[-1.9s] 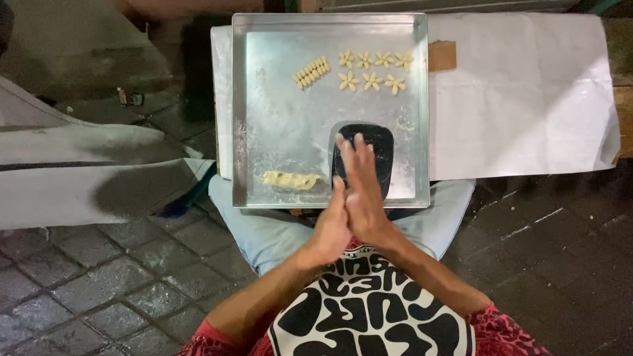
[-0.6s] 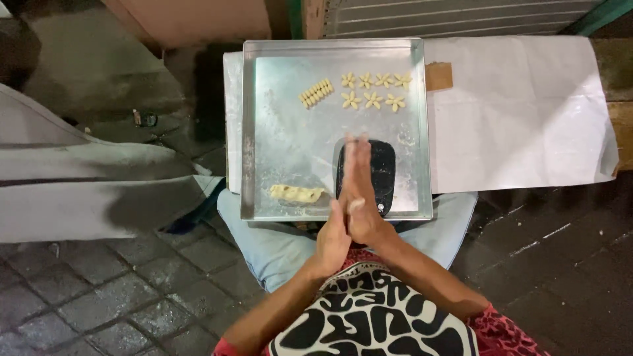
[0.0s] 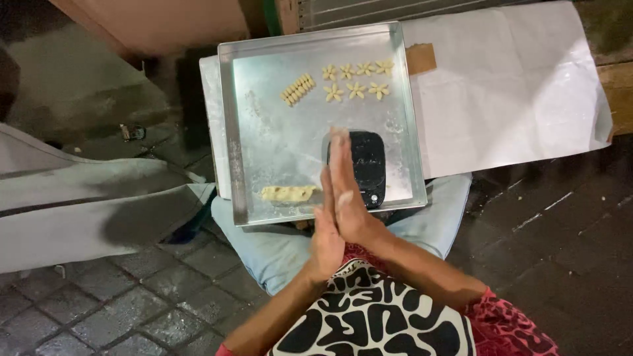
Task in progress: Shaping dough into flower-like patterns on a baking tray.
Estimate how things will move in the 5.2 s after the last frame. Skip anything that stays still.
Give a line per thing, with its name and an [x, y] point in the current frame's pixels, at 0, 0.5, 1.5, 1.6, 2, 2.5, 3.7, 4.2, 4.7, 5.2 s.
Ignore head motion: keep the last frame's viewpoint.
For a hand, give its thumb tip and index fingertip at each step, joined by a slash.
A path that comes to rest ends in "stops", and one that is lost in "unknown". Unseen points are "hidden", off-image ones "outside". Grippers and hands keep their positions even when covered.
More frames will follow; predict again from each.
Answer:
dough petal: hidden hidden [254, 101] [253, 80] hidden hidden [260, 61] stops
dough petal: hidden hidden hidden hidden hidden hidden [276, 91] [301, 153] hidden hidden
left hand: [314, 206]/[326, 171] [318, 180]/[346, 165] [260, 96]/[258, 90] [254, 79]/[256, 74] [247, 67]/[254, 55] [244, 71]/[250, 68] [274, 98]/[270, 91] [299, 152]/[300, 148] [330, 196]/[330, 184] [299, 175]/[308, 145]
right hand: [346, 194]/[340, 136] [342, 182]/[345, 136] [400, 121]/[422, 111] [398, 123]/[419, 112] [397, 123]/[415, 112] [395, 121]/[409, 113] [397, 122]/[408, 113] [400, 128]/[408, 112] [339, 157]/[313, 158] [326, 163]/[320, 125]

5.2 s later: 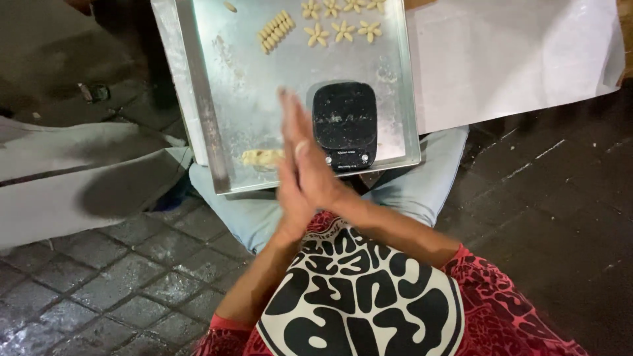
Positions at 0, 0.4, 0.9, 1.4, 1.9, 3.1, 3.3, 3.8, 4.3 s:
dough petal: hidden hidden [295, 116] [212, 23] [215, 20] stops
left hand: [274, 160]/[284, 119] [290, 153]/[297, 126] [299, 123]/[297, 116] [220, 30]/[217, 24] [218, 30]/[215, 20] [231, 38]/[227, 34] [230, 35]/[226, 31] [237, 46]/[227, 37] [260, 65]/[251, 56]
right hand: [304, 145]/[295, 95] [314, 129]/[300, 86] [363, 86]/[351, 69] [405, 102]/[420, 91] [406, 100]/[417, 93] [407, 101]/[412, 97] stops

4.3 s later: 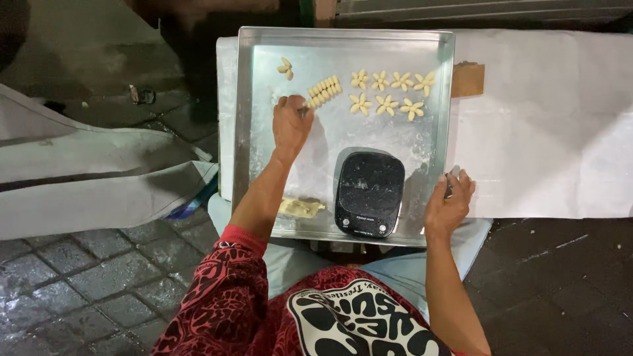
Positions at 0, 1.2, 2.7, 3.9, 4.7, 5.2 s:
dough petal: [306, 107] hidden hidden [305, 67] stops
dough petal: hidden hidden [291, 61] [305, 60] stops
long log of dough: [299, 208] [299, 208] [299, 208] [299, 208] [299, 208] [310, 200]
left hand: [311, 111]/[304, 101] [295, 73]/[300, 61] [295, 61]/[295, 56] [321, 133]/[321, 110] [338, 205]/[328, 179] [329, 213]/[330, 191]
right hand: [442, 180]/[447, 175] [441, 178]/[446, 174] [440, 179]/[448, 175] [447, 181]/[454, 169] [439, 207]/[485, 182] [501, 237]/[503, 245]

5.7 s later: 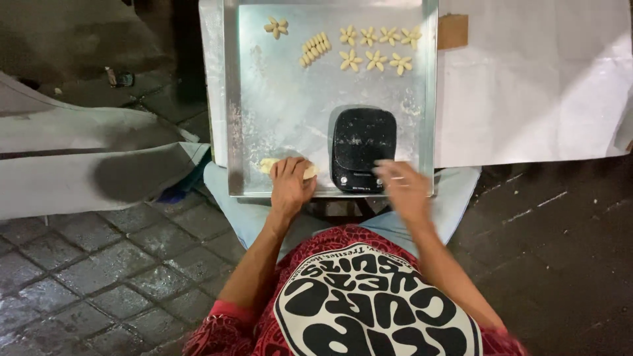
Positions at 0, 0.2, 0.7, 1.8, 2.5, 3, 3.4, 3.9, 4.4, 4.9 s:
tiny dough ball: hidden hidden [319, 170] [334, 180] [339, 181] [342, 174] [347, 137] [309, 42] [289, 19] [283, 22]
left hand: [314, 178]/[310, 163] [313, 179]/[308, 163] [315, 180]/[311, 164] [329, 184]/[330, 178] [333, 186]/[334, 178] [264, 149]/[259, 133] [211, 95]/[202, 96] [215, 95]/[215, 112] stops
right hand: [381, 170]/[379, 165] [320, 169]/[320, 159] [319, 173]/[321, 165] [343, 181]/[338, 182] [345, 182]/[336, 183] [352, 170]/[346, 167] [354, 132]/[353, 132] [311, 43]/[310, 36] [291, 18]/[291, 10] [286, 20]/[288, 15]

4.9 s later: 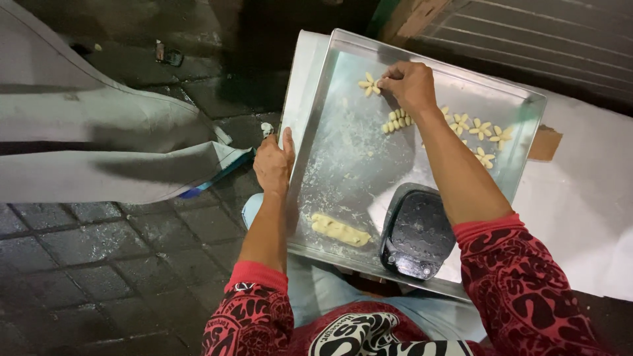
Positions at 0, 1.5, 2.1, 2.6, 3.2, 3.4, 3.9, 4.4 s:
right hand: [381, 83]/[385, 78] [380, 77]/[391, 80] [384, 84]/[398, 91] [385, 85]/[399, 90] [379, 79]/[394, 83] [381, 73]/[387, 75] [376, 81]/[379, 74] [375, 84]/[379, 80]

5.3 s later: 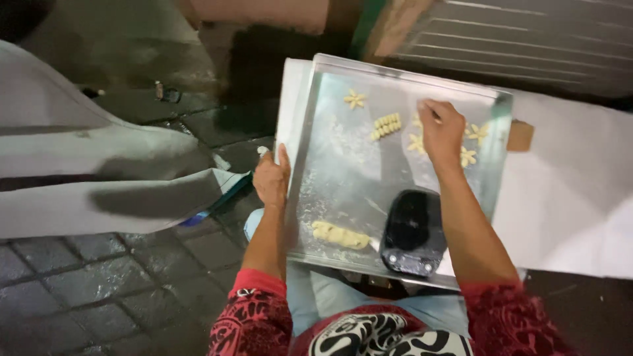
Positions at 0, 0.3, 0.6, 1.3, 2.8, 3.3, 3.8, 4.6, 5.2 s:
dough petal: [374, 136] [374, 136] [374, 136] [364, 129] hidden [350, 109] [352, 111] stops
left hand: [283, 146]/[276, 160] [264, 143]/[264, 149] [285, 161]/[279, 150] [364, 134]/[357, 128] [353, 140]/[351, 129] [346, 115]/[349, 114] [364, 132]/[371, 124] [367, 161]/[355, 135] [348, 125]/[349, 122]
right hand: [421, 105]/[423, 103] [520, 214]/[523, 211] [515, 262]/[524, 261] [476, 209]/[489, 208] stops

